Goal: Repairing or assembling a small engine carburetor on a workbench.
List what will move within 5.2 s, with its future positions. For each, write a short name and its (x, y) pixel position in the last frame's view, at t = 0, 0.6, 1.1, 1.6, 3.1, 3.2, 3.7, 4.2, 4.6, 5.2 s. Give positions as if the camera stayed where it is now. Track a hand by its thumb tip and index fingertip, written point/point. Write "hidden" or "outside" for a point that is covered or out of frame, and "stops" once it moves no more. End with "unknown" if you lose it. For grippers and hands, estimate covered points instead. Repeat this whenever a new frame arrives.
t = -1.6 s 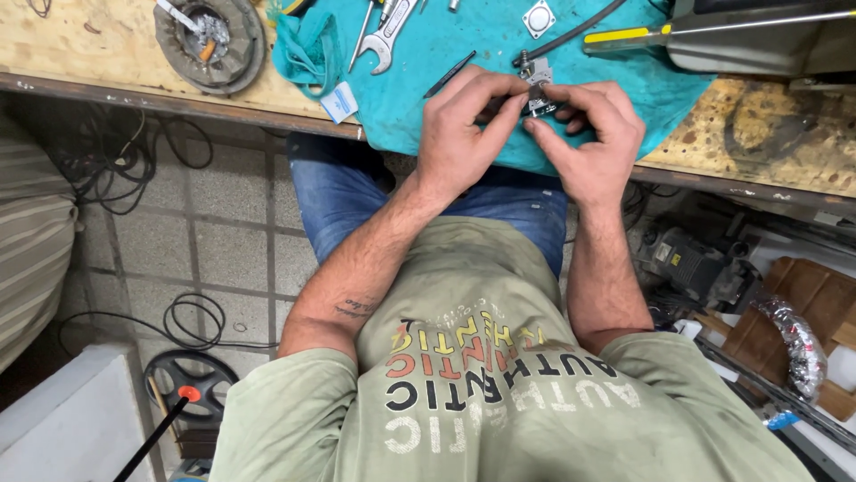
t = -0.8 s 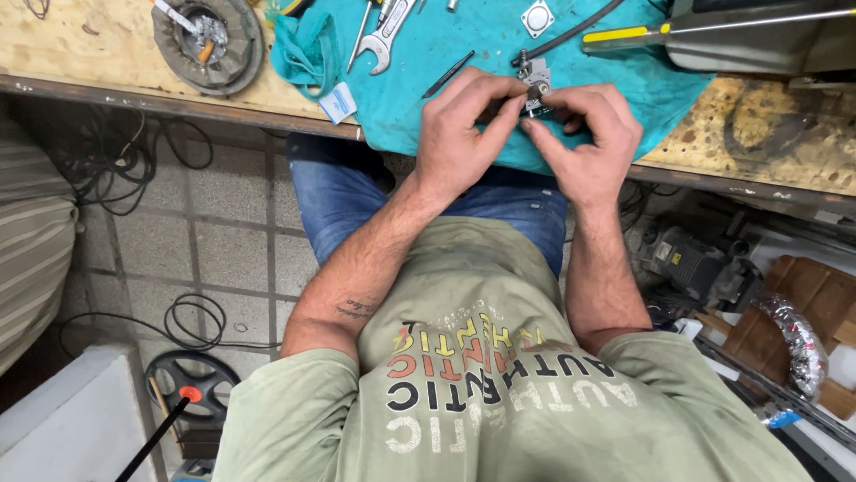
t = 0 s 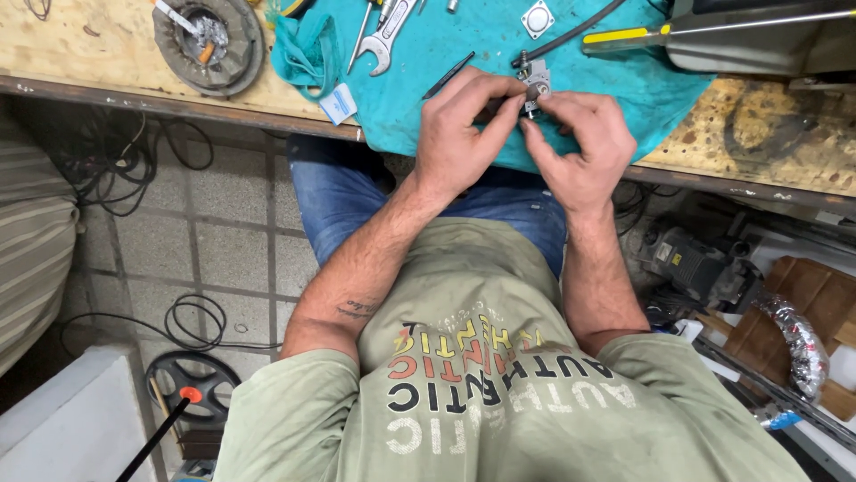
flat metal gauge plate: (528, 92) (526, 92) (500, 85) (484, 67) hidden hidden hidden hidden hidden (532, 72)
left hand: (517, 101)/(520, 88) (516, 100)/(518, 88) (499, 90)/(498, 74) (480, 79)/(480, 66) (520, 93)/(533, 77) (519, 92)/(531, 76) (519, 86)/(529, 71) (525, 81)/(534, 67) (525, 80)/(533, 70) (521, 75)/(528, 64)
right hand: (526, 124)/(544, 97) (526, 121)/(542, 98) (533, 120)/(550, 94) (536, 121)/(545, 92) (533, 122)/(545, 91) (534, 122)/(548, 90) (540, 115)/(562, 78) (543, 114)/(556, 81) stops

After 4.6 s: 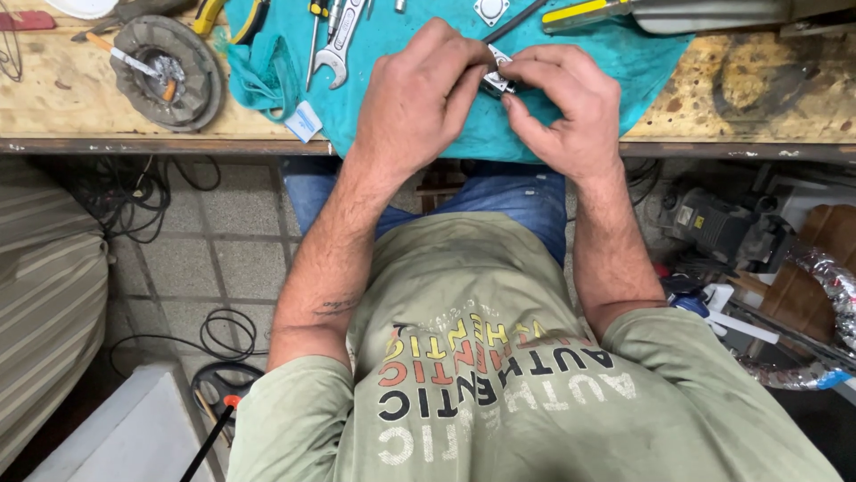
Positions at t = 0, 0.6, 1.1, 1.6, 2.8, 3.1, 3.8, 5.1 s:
flat metal gauge plate: hidden (482, 64) (473, 58) (432, 54) hidden hidden hidden hidden
left hand: (479, 71)/(484, 60) (472, 68)/(476, 55) (461, 69)/(467, 53) (426, 62)/(425, 47) outside outside outside (487, 118)/(480, 61)
right hand: (511, 102)/(508, 70) (511, 103)/(510, 69) (511, 105)/(512, 70) (507, 109)/(506, 73) (504, 101)/(504, 75) (504, 101)/(504, 74) (503, 106)/(500, 78) (492, 115)/(497, 80)

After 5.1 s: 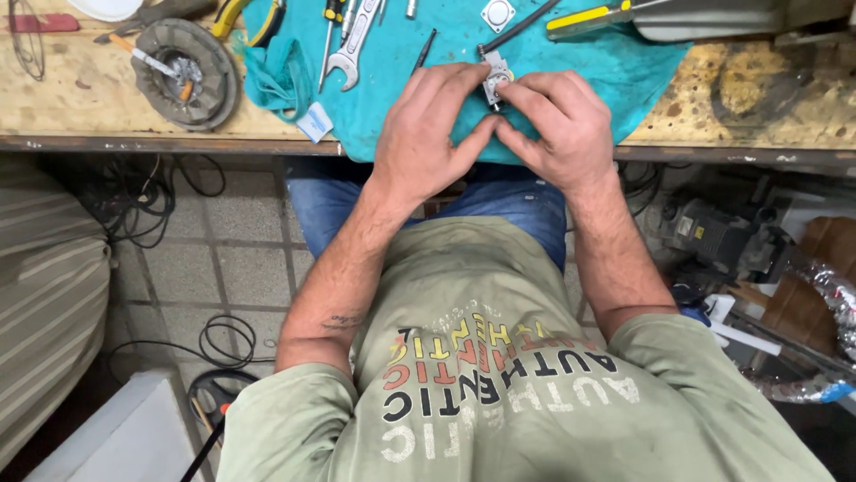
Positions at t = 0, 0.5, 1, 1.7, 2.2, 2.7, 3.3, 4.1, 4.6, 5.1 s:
left hand: (490, 122)/(485, 67) (509, 106)/(489, 64) (498, 108)/(495, 58) (470, 104)/(480, 44) (465, 110)/(459, 62) (412, 76)/(401, 60) (453, 89)/(448, 87) (468, 69)/(470, 54) (466, 73)/(476, 60) (467, 76)/(477, 63)
right hand: (496, 121)/(501, 86) (519, 121)/(503, 81) (532, 96)/(501, 78) (514, 91)/(495, 73) (506, 90)/(496, 69) (502, 90)/(497, 71) (494, 86)/(490, 68) stops

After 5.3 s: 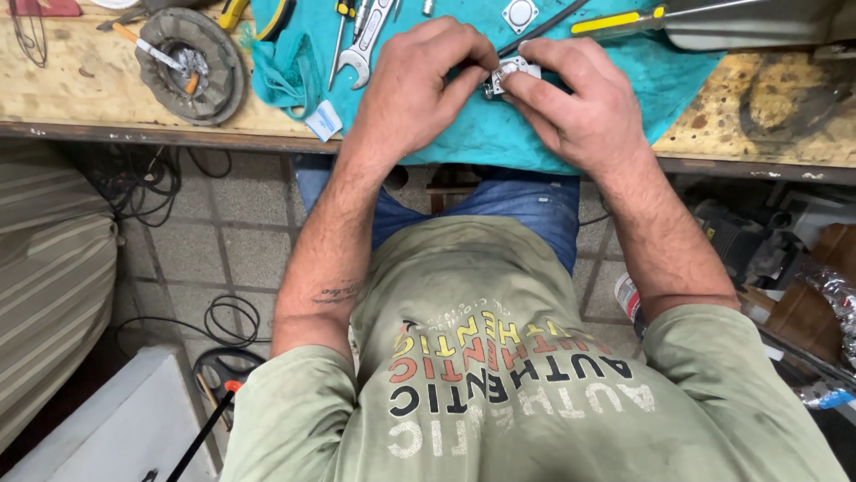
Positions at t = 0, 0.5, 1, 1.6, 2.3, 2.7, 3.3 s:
left hand: (478, 74)/(487, 62) (486, 78)/(494, 65) (485, 74)/(490, 65) (486, 69)/(488, 60) (486, 74)/(487, 64) (471, 63)/(478, 46) outside

